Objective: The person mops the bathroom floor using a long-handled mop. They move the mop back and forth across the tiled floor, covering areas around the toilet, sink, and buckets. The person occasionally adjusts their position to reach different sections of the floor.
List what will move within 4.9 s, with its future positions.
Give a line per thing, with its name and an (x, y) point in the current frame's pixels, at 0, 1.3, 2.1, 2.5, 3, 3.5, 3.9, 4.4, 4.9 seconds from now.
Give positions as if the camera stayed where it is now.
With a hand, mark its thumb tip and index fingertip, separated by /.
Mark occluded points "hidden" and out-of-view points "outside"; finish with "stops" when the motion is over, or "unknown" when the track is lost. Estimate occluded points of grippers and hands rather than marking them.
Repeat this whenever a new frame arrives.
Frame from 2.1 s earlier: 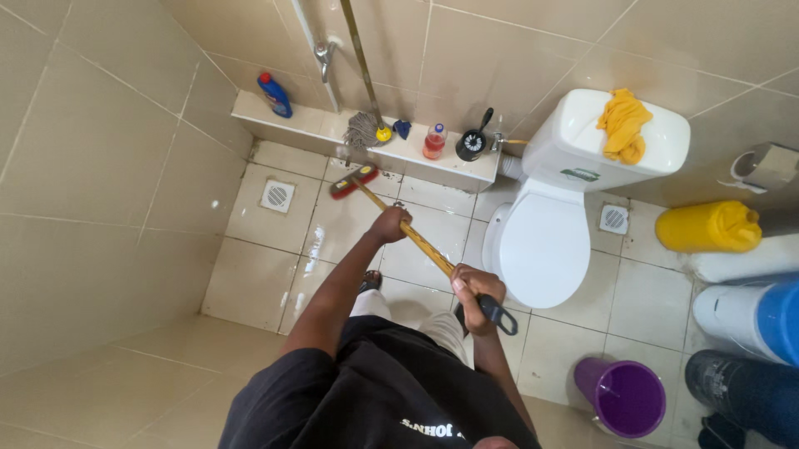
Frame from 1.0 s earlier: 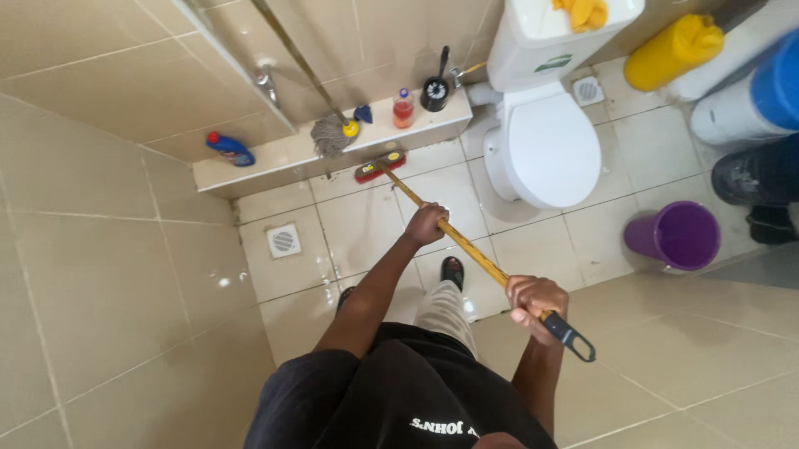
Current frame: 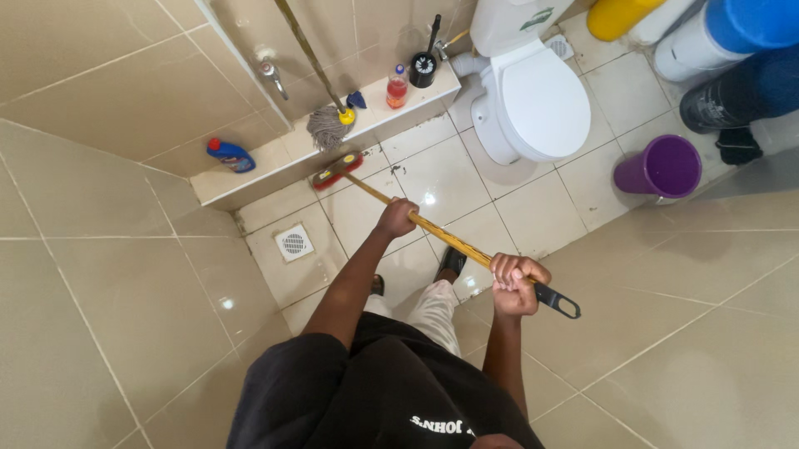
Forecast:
red floor brush with long yellow handle: (422, 223) (412, 221) (493, 217) (475, 216) (500, 217) (535, 196) (539, 176) (549, 230) (498, 221)
left hand: (413, 217)/(413, 217) (403, 218)/(401, 220) (480, 210)/(479, 208) (461, 215)/(456, 214) (483, 224)/(473, 220) (508, 197)/(503, 199) (517, 169)/(511, 167) (544, 221)/(531, 221) (501, 212)/(490, 202)
right hand: (515, 271)/(520, 285) (503, 261)/(508, 273) (585, 272)/(588, 290) (595, 253)/(600, 270) (641, 236)/(649, 252) (670, 221)/(678, 237) (637, 217)/(640, 236) (618, 281)/(606, 300) (532, 284)/(526, 301)

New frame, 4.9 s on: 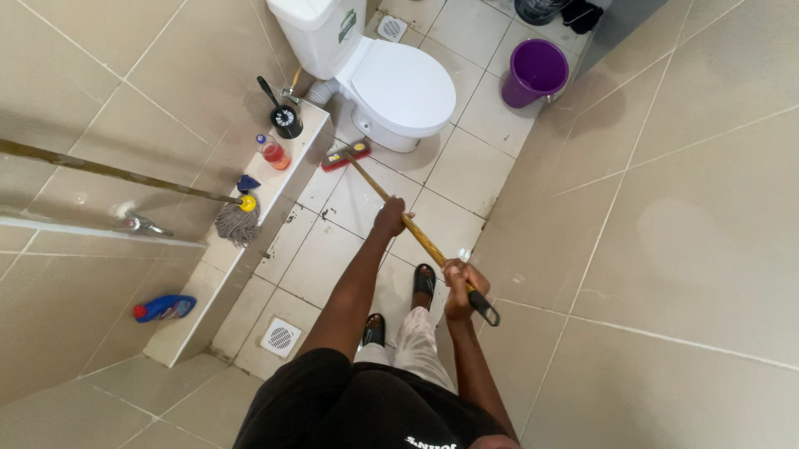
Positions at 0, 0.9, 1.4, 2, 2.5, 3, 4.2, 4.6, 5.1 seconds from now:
red floor brush with long yellow handle: (412, 227) (424, 224) (422, 241) (409, 266) (426, 225) (407, 278) (540, 187) (524, 126) (526, 77)
left hand: (418, 211)/(404, 208) (428, 212)/(416, 210) (420, 234)/(411, 233) (400, 260)/(396, 260) (419, 215)/(416, 217) (404, 266)/(392, 276) (524, 201)/(522, 194) (521, 147)/(518, 139) (514, 115)/(515, 106)
right hand: (461, 271)/(465, 289) (460, 254)/(465, 270) (463, 273)/(468, 291) (470, 273)/(483, 292) (482, 253)/(492, 264) (475, 266)/(488, 278) (568, 216)/(584, 228) (520, 140)/(531, 146) (517, 59)/(522, 68)

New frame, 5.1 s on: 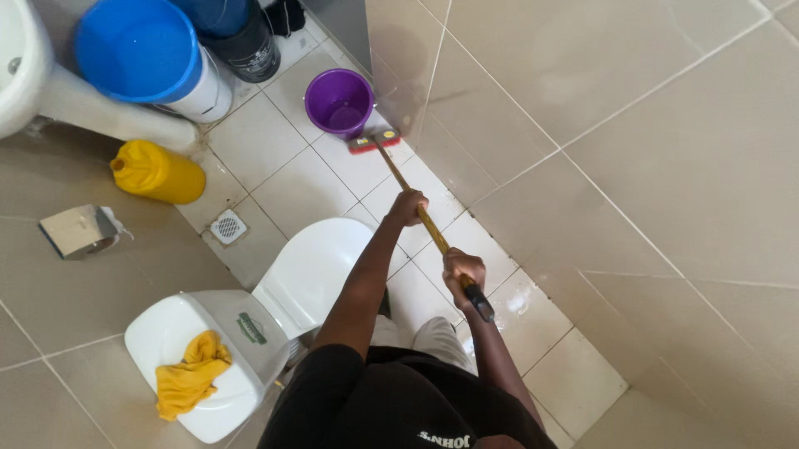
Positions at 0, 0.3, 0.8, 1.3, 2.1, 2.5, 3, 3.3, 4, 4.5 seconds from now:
red floor brush with long yellow handle: (426, 221) (429, 237) (432, 241) (347, 219) (276, 132) (254, 74) (185, 47) (132, 15) outside outside
left hand: (431, 216)/(424, 213) (432, 236)/(427, 234) (436, 235)/(433, 232) (362, 213)/(358, 214) (297, 141)/(292, 147) (274, 86)/(268, 87) (220, 73)/(216, 81) (179, 53)/(176, 59) (151, 16)/(151, 19) outside
right hand: (450, 276)/(466, 280) (455, 296)/(472, 303) (462, 298)/(475, 307) (365, 268)/(385, 269) (305, 101)/(318, 89) (285, 10)/outside outside outside outside outside

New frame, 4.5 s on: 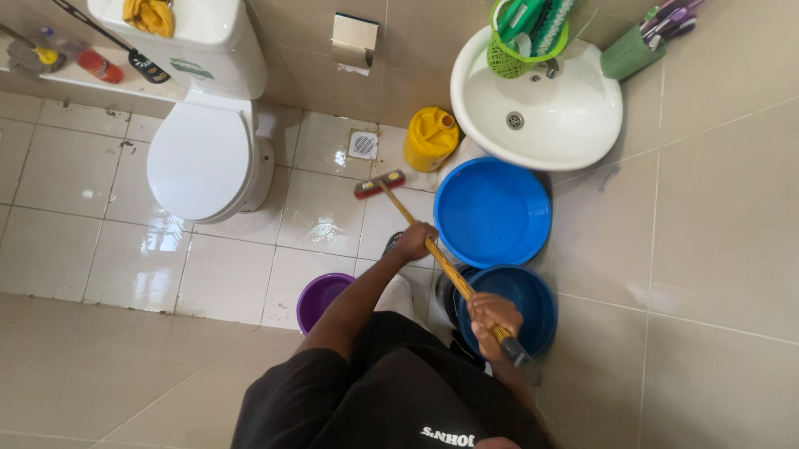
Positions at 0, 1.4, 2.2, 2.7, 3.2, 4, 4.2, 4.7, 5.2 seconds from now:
red floor brush with long yellow handle: (436, 252) (420, 212) (406, 191) (367, 194) (340, 234) (356, 194) (337, 156) (395, 123) (303, 126)
left hand: (436, 247)/(429, 243) (421, 208)/(417, 206) (413, 189)/(405, 186) (373, 183)/(368, 178) (343, 222)/(338, 225) (360, 191)/(354, 185) (342, 146)/(332, 139) (398, 135)/(396, 127) (330, 132)/(315, 118)
right hand: (474, 326)/(493, 334) (466, 261)/(484, 268) (443, 232)/(463, 237) (393, 255)/(407, 254) (391, 281)/(407, 275) (390, 236)/(406, 237) (364, 193)/(376, 188) (435, 123)/(451, 129) (287, 100)/(311, 105)

